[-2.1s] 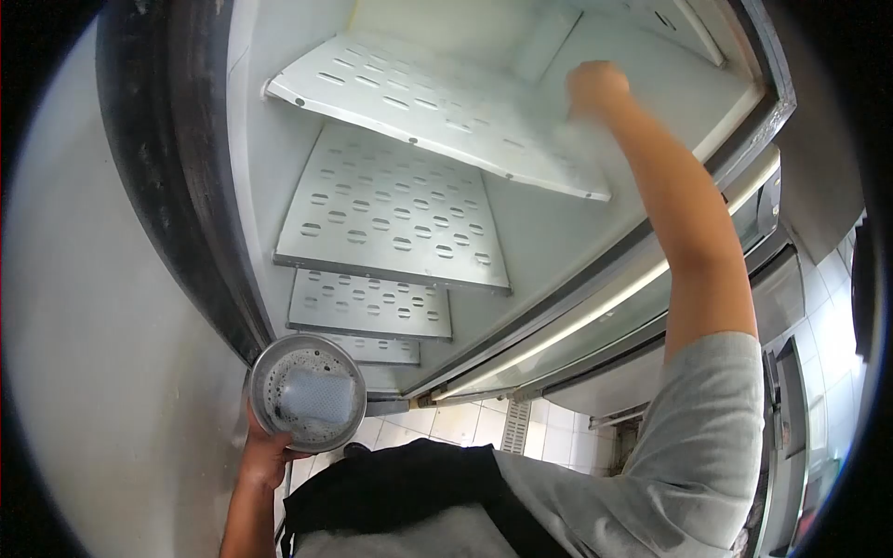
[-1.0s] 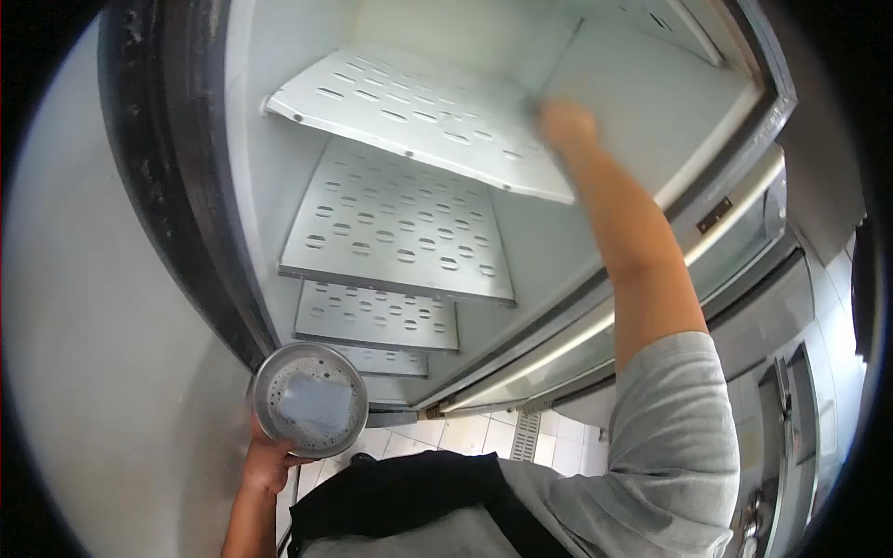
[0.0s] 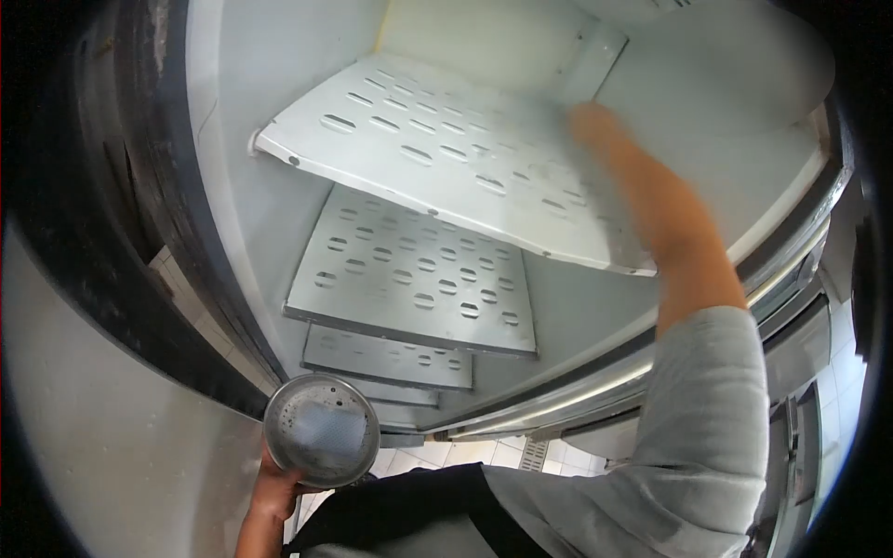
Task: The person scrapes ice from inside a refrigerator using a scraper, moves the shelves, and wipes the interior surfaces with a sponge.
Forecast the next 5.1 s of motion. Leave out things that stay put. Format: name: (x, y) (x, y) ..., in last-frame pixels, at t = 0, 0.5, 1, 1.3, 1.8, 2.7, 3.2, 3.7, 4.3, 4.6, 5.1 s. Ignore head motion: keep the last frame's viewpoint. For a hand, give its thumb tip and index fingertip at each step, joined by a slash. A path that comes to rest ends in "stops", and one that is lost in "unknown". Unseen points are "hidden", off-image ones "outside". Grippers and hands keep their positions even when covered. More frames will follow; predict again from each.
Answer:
steel bowl with soapy sponge: (321, 431) (322, 431) (324, 429) (322, 434) (325, 424) (320, 426) (323, 426) (323, 425) (321, 428) (321, 429) (313, 459)
metal scraper: (568, 73) (562, 38) (751, 88) (696, 45) (651, 50) outside outside (571, 2) (597, 30) outside outside
left hand: (307, 469)/(277, 426) (299, 470)/(276, 431) (306, 471)/(281, 425) (303, 478)/(274, 427) (305, 470)/(283, 426) (304, 476)/(275, 437) (312, 474)/(276, 427) (309, 474)/(270, 425) (308, 479)/(273, 433) (308, 480)/(275, 431) (305, 507)/(265, 455)
right hand: (565, 123)/(576, 126) (578, 63)/(577, 58) (773, 134)/(763, 115) (706, 78)/(702, 72) (652, 69)/(648, 69) outside outside outside/(551, 5) outside outside outside

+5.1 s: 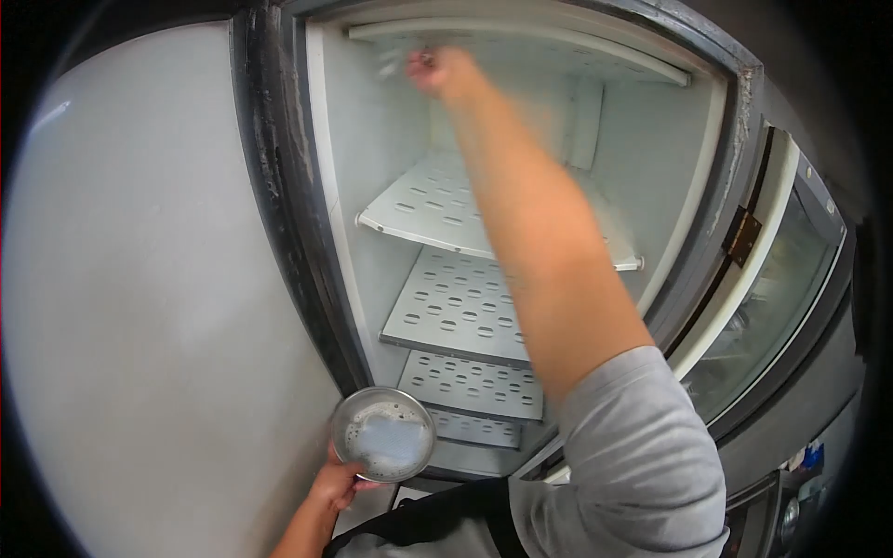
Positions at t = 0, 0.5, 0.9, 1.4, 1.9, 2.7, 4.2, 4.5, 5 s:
steel bowl with soapy sponge: (384, 434) (374, 448) (378, 449) (392, 429) (397, 416) (396, 412) (389, 426) (391, 422) (395, 414)
metal scraper: (427, 56) (431, 49) (396, 59) (494, 63) (489, 69) (446, 66) (532, 62) (526, 68) (519, 77)
left hand: (367, 469)/(347, 429) (357, 481)/(339, 443) (360, 482)/(345, 447) (373, 459)/(353, 433) (378, 448)/(361, 417) (381, 443)/(361, 414) (373, 461)/(350, 425) (378, 454)/(357, 421) (377, 444)/(356, 413)
right hand: (449, 51)/(437, 51) (435, 57)/(431, 48) (421, 58)/(415, 58) (500, 65)/(494, 63) (505, 71)/(500, 71) (467, 71)/(461, 68) (492, 67)/(495, 73) (467, 77)/(473, 81) (491, 81)/(496, 80)

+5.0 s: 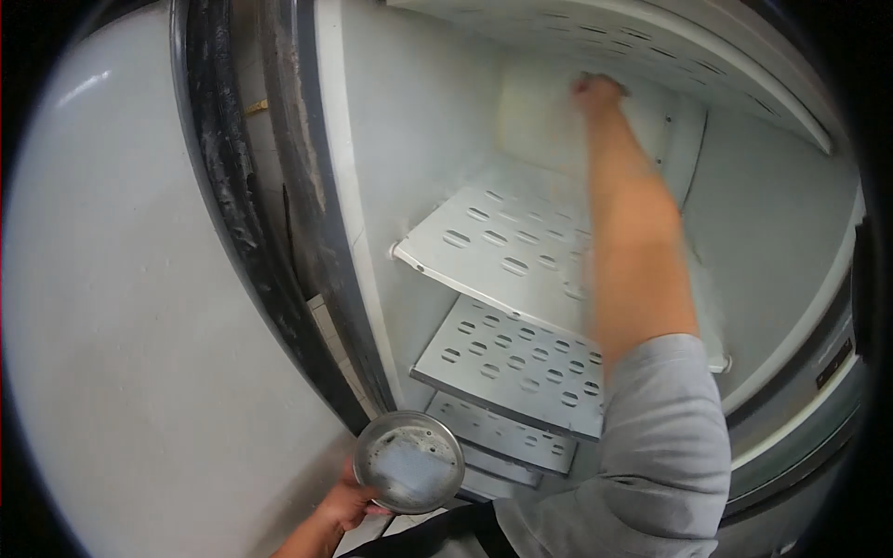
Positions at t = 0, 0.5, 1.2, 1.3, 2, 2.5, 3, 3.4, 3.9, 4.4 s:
steel bowl with soapy sponge: (409, 463) (412, 458) (403, 476) (401, 478) (397, 482) (401, 479) (405, 475) (403, 477) (393, 483) (358, 513)
metal scraper: (608, 82) (571, 49) (635, 142) (653, 170) (558, 365) (569, 363) stops
left hand: (382, 493)/(368, 453) (382, 491)/(367, 453) (375, 503)/(364, 464) (374, 505)/(364, 466) (371, 507)/(367, 472) (374, 504)/(367, 469) (383, 505)/(369, 469) (383, 510)/(365, 475) (372, 517)/(352, 476) (329, 547)/(317, 500)
right hand: (576, 82)/(582, 82) (555, 49)/(550, 52) (635, 186)/(637, 172) (655, 200)/(659, 184) (577, 406)/(573, 375) (599, 287)/(642, 260) (612, 210)/(631, 190) (530, 166)/(542, 158) (469, 164)/(474, 160) (393, 224)/(396, 232)

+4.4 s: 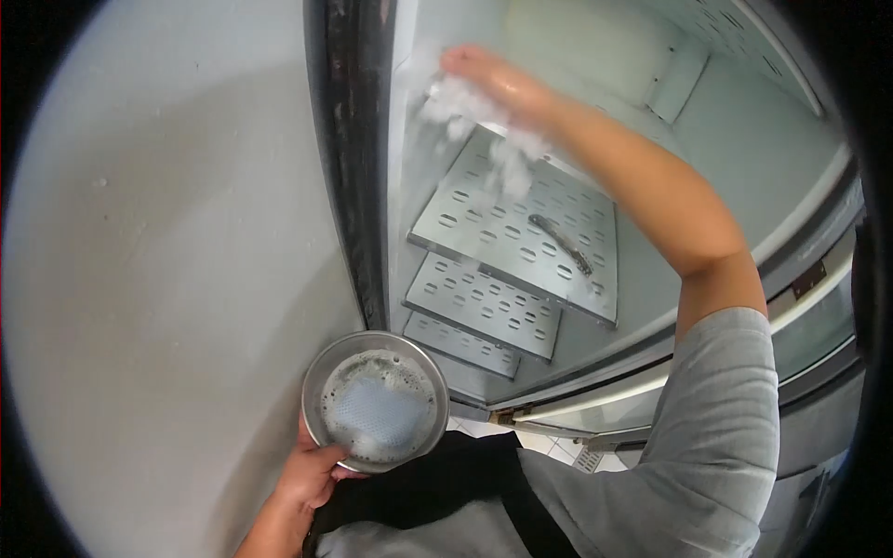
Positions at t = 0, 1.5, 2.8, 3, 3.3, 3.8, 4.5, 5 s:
steel bowl with soapy sponge: (375, 402) (374, 407) (477, 204) stops
white perforated shelf: (558, 146) (558, 146) (558, 146) (558, 146) (577, 140) (556, 158) (562, 136) (562, 136)
left hand: (348, 452)/(323, 396) (347, 455)/(326, 399) (527, 204)/(542, 159) (524, 152)/(563, 122) (513, 140)/(543, 116) (549, 145)/(543, 102) (429, 332)/(433, 317) (397, 363)/(404, 341)
right hand: (444, 58)/(432, 73) (508, 133)/(474, 129) (568, 153)/(557, 149) (549, 124)/(538, 121) (545, 86)/(535, 84) (550, 74)/(555, 73) (551, 281)/(537, 274) (507, 61)/(492, 59)

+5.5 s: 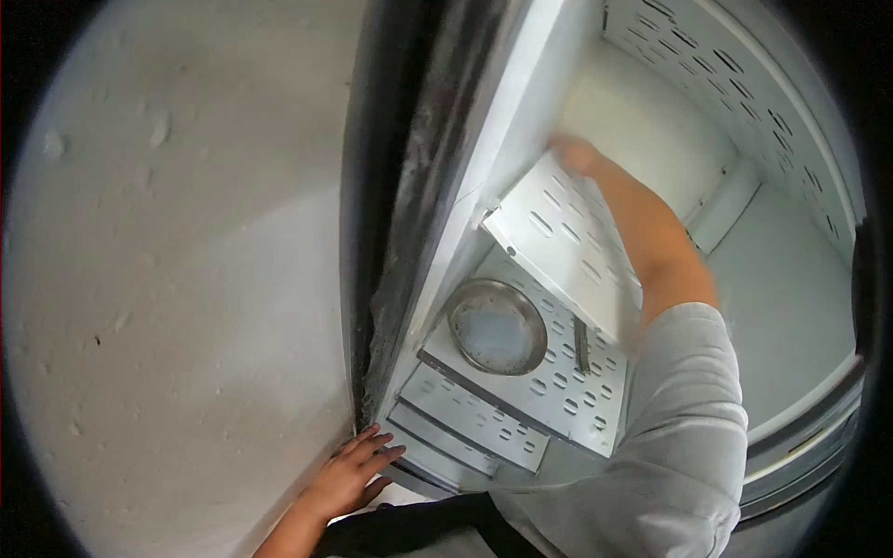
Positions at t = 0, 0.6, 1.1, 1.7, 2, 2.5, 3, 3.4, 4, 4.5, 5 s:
metal scraper: (580, 346) (580, 346) (580, 346) (590, 349) (595, 350) (673, 398) (687, 402) (687, 402) (690, 385) (693, 382) (693, 376)
white perforated shelf: (575, 248) (575, 248) (575, 248) (575, 248) (575, 248) (575, 248) (575, 248) (575, 248) (601, 259) (600, 261) (617, 268)
left hand: (389, 480)/(402, 451) (385, 486)/(402, 450) (437, 474)/(454, 443) (594, 354)/(590, 325) (581, 356)/(580, 340) (672, 401)/(659, 411) (678, 408)/(667, 403) (678, 409)/(667, 407) (686, 387)/(666, 397) (688, 382)/(664, 394) (688, 377)/(667, 390)
right hand: (567, 156)/(553, 146) (683, 268)/(684, 259) (720, 394)/(718, 385) (716, 511)/(751, 496) (719, 459)/(764, 460) (723, 463)/(760, 464) (725, 463)/(761, 464) (723, 463)/(761, 464) (722, 462)/(759, 466) (752, 415)/(762, 389) (741, 423)/(756, 402)

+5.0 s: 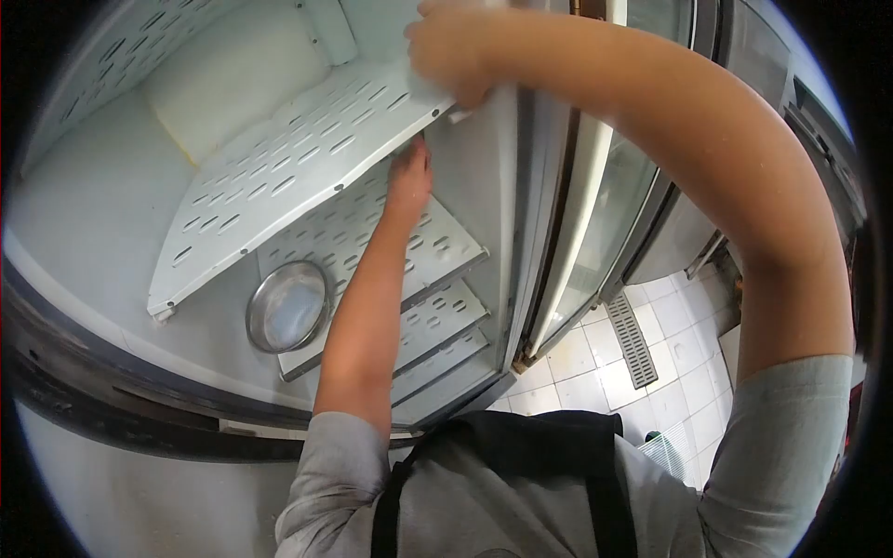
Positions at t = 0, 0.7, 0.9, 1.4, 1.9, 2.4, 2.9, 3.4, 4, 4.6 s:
metal scraper: (420, 137) (420, 184) (421, 177) (407, 178) (419, 155) (426, 141) (421, 138) (420, 131) (417, 122) (402, 112)
white perforated shelf: (300, 165) (287, 170) (286, 171) (289, 166) (291, 162) (290, 161) (294, 157) (290, 165) (289, 161) (282, 163)
left hand: (418, 142)/(427, 169) (349, 128)/(400, 154) (339, 120)/(388, 161) (366, 120)/(381, 151) (430, 167)/(417, 159) (423, 140)/(411, 150) (433, 149)/(425, 174) (430, 139)/(402, 145) (419, 139)/(399, 148) (413, 135)/(399, 144)
right hand: (477, 107)/(469, 75) (456, 82)/(422, 50) (475, 82)/(448, 49) (428, 56)/(413, 40) (378, 143)/(372, 139) (375, 138)/(370, 133) (379, 140)/(378, 136) (389, 146)/(385, 142) (381, 139)/(380, 135) (373, 143)/(371, 138)

